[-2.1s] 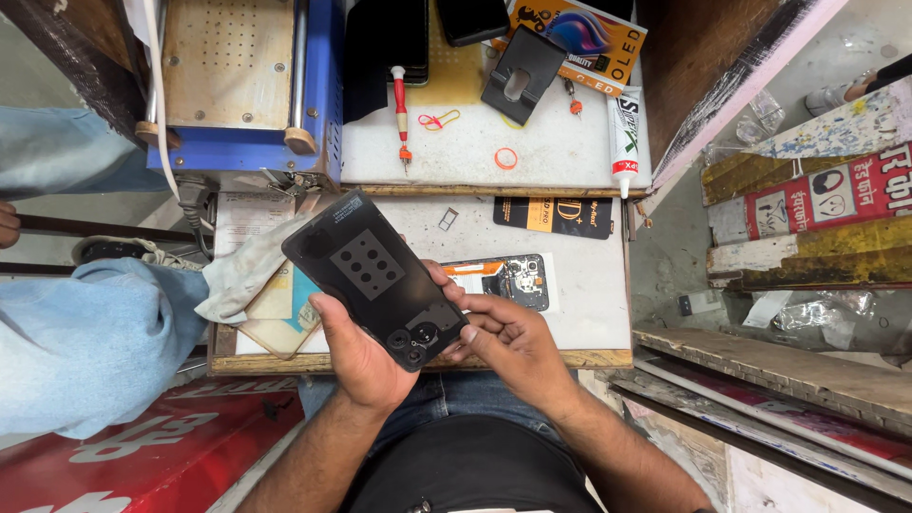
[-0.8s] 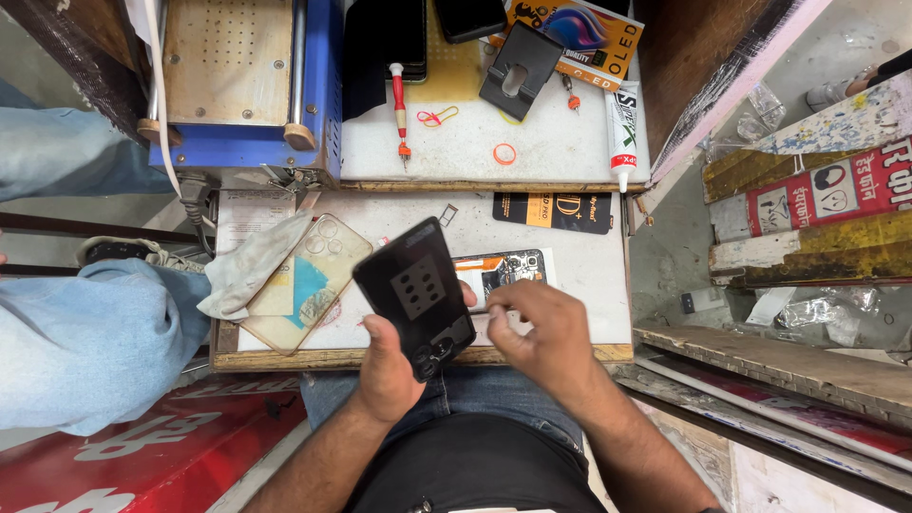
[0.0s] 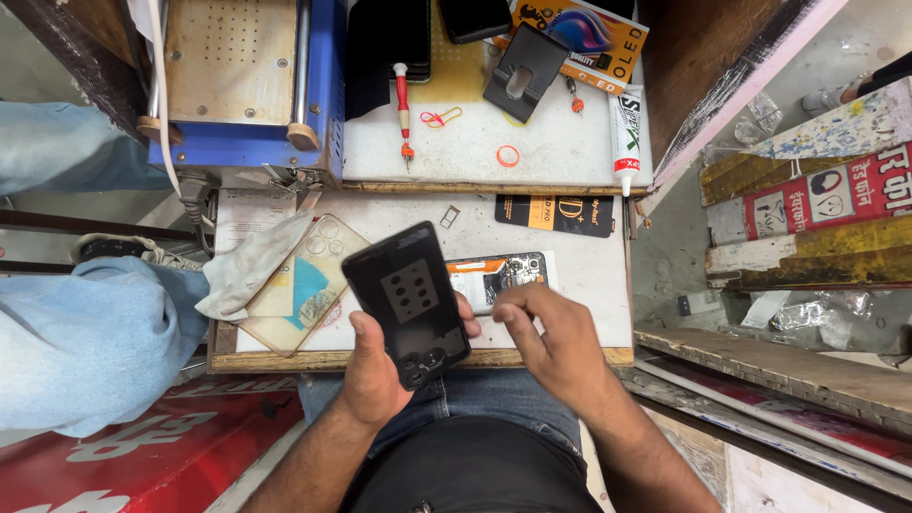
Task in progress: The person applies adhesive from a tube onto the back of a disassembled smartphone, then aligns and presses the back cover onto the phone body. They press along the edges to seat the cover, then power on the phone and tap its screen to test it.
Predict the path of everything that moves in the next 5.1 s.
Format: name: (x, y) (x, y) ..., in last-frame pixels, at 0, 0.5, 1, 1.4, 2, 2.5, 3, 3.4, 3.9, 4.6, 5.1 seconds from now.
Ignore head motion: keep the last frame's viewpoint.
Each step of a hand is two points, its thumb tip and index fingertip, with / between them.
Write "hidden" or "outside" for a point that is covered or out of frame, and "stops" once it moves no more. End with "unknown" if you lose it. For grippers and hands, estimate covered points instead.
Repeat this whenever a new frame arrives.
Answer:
black phone back cover: (406, 304) (465, 324) (488, 330) (487, 339) (505, 341) (514, 330) (498, 327) (491, 341) (481, 349) (485, 345) (489, 350)
left hand: (349, 317)/(452, 298) (415, 334)/(493, 334) (446, 331)/(518, 343) (433, 328)/(519, 344) (456, 325)/(536, 335) (469, 315)/(542, 325) (451, 313)/(526, 323) (444, 330)/(520, 339) (434, 341)/(511, 350) (438, 336)/(512, 348) (442, 342)/(516, 361)
right hand: (499, 310)/(498, 308) (511, 288)/(502, 281) (534, 287)/(521, 299) (537, 300)/(524, 295) (556, 289)/(538, 295) (557, 288)/(544, 292) (543, 287)/(531, 292) (539, 286)/(531, 312) (528, 301)/(513, 300) (535, 301)/(521, 308) (543, 308)/(530, 314)

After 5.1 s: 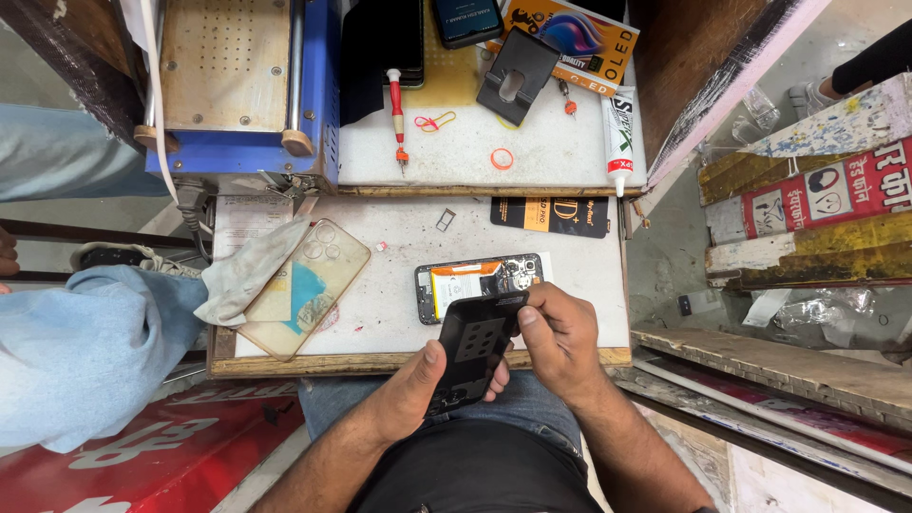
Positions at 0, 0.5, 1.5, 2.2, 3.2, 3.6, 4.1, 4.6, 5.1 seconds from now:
black phone back cover: (473, 351) (473, 354) (474, 319) (472, 366) (313, 380) (298, 411) (312, 417) (328, 430) (446, 476)
smartphone with blue call screen: (467, 17) (467, 17) (467, 17) (467, 17) (467, 17) outside outside (461, 36) (389, 233)
left hand: (425, 343)/(501, 361) (431, 342)/(498, 362) (427, 335)/(482, 334) (426, 387)/(477, 367) (332, 462)/(343, 303) (311, 503)/(335, 329) (325, 504)/(349, 337) outside/(371, 347) outside/(475, 411)
right hand: (526, 309)/(514, 315) (522, 316)/(514, 312) (580, 436)/(556, 436) (513, 356)/(509, 338) (493, 107)/(474, 92) outside outside (498, 93)/(481, 93) (473, 268)/(443, 255)

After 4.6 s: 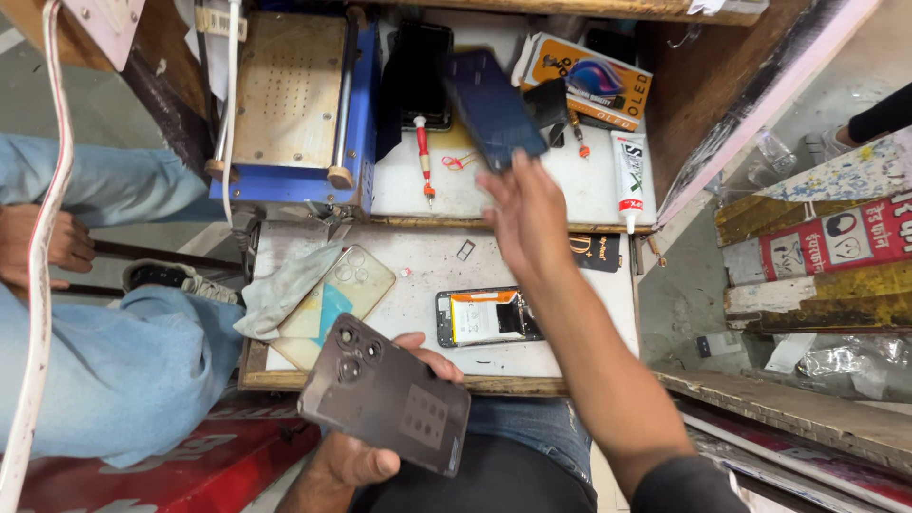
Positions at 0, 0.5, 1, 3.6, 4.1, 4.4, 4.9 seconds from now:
black phone back cover: (385, 396) (469, 448) (490, 502) (381, 394) (373, 403) (390, 400) (396, 404)
smartphone with blue call screen: (493, 108) (433, 254) (344, 353) hidden hidden hidden hidden
left hand: (391, 462)/(415, 340) outside/(494, 400) outside/(520, 442) (353, 382)/(417, 341) (376, 396)/(414, 339) (397, 463)/(429, 341) (393, 469)/(438, 348)
right hand: (519, 149)/(507, 149) (495, 283)/(471, 273) (420, 354)/(396, 344) unknown

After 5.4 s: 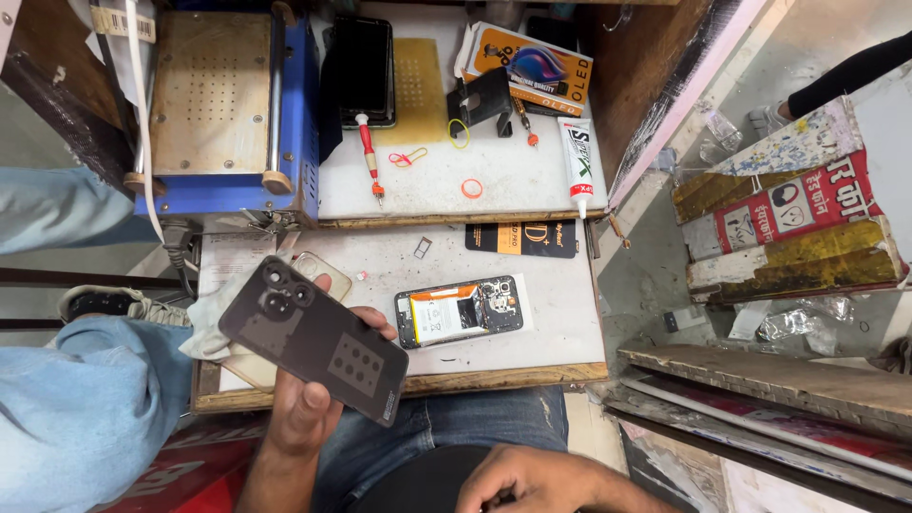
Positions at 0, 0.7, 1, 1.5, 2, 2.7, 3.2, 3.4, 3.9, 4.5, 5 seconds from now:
black phone back cover: (314, 342) (321, 331) (361, 405) (451, 501) (456, 483) (325, 368) (369, 354) (425, 366) (463, 381) (491, 301) (515, 282)
thin metal pry tool: hidden hidden hidden (520, 490) (504, 498) (460, 387) (461, 382) (486, 337) hidden hidden hidden
left hand: (317, 394)/(328, 284) (318, 380)/(342, 279) (341, 448)/(405, 383) (461, 501)/(465, 461) (461, 470)/(440, 464) (272, 404)/(375, 340) (318, 357)/(409, 337) (372, 361)/(459, 360) (434, 384)/(483, 380) (487, 337)/(484, 283) (512, 314)/(509, 267)
right hand: outside outside outside/(483, 508) (485, 470)/(477, 464) (475, 442)/(461, 422) (485, 408)/(474, 361) (479, 386)/(468, 360) (500, 345)/(490, 315) (517, 333)/(515, 327) (585, 285)/(579, 272) (582, 277)/(578, 265)

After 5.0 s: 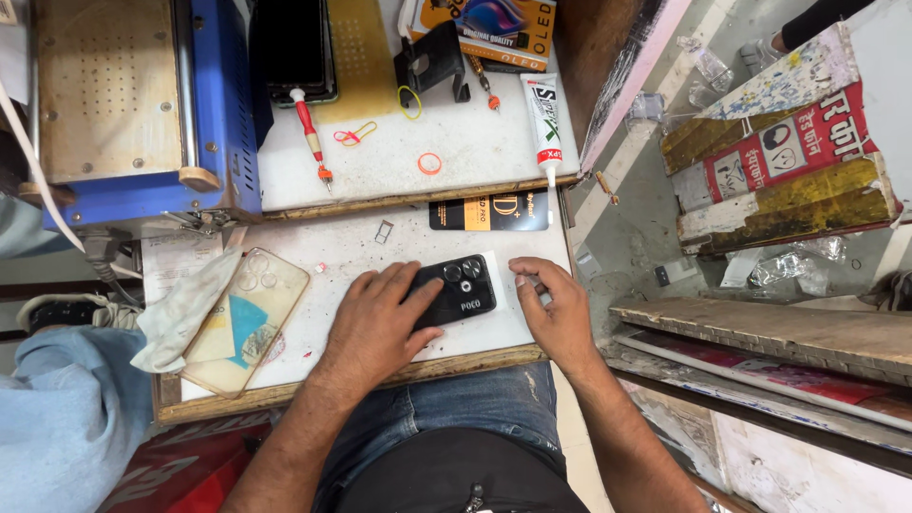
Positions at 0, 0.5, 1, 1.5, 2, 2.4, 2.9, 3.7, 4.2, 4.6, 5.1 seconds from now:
black phone back cover: (439, 294) (366, 270) (349, 287) (311, 309) (297, 314) (276, 323) (272, 333) (332, 351) (379, 310) (420, 293) (418, 284)
left hand: (438, 331)/(431, 277) (382, 310)/(356, 258) (362, 327)/(334, 273) (332, 350)/(298, 299) (317, 354)/(284, 304) (298, 365)/(263, 312) (292, 377)/(259, 322) (337, 390)/(322, 338) (386, 350)/(381, 302) (421, 334)/(417, 282) (430, 324)/(425, 276)
right hand: (519, 280)/(514, 265) (450, 348)/(440, 322) (412, 347)/(405, 318) (386, 374)/(380, 348) (378, 344)/(367, 309) (361, 350)/(349, 296) (356, 367)/(331, 293) (361, 324)/(329, 279) (475, 267)/(454, 237) (488, 274)/(470, 246) (469, 285)/(468, 249)

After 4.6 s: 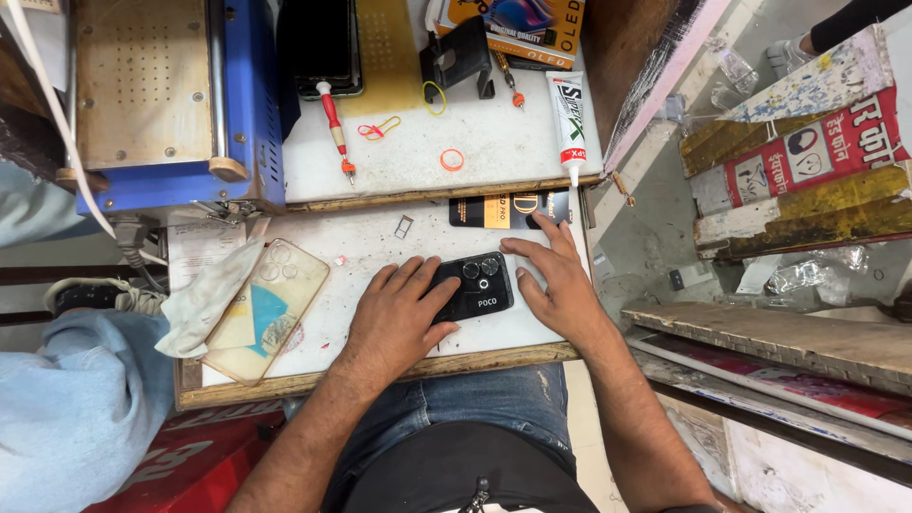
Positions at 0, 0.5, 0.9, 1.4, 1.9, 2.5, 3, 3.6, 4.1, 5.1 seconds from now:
black phone back cover: (453, 289) (451, 280) (453, 286) (451, 289) (441, 295) (425, 315) (409, 312) (421, 320) (413, 317) (429, 313)
left hand: (453, 330)/(451, 279) (462, 321)/(458, 272) (466, 325)/(463, 279) (466, 325)/(465, 285) (408, 338)/(400, 296) (410, 353)/(403, 313) (363, 353)/(348, 321) (385, 374)/(358, 330) (302, 376)/(297, 372) (411, 355)/(387, 302)
right hand: (522, 273)/(506, 244) (502, 284)/(502, 247) (500, 291)/(498, 256) (505, 310)/(496, 256) (496, 319)/(489, 259) (444, 347)/(437, 283) (434, 342)/(425, 279) (443, 351)/(435, 286) (437, 346)/(428, 287) (450, 392)/(459, 322)

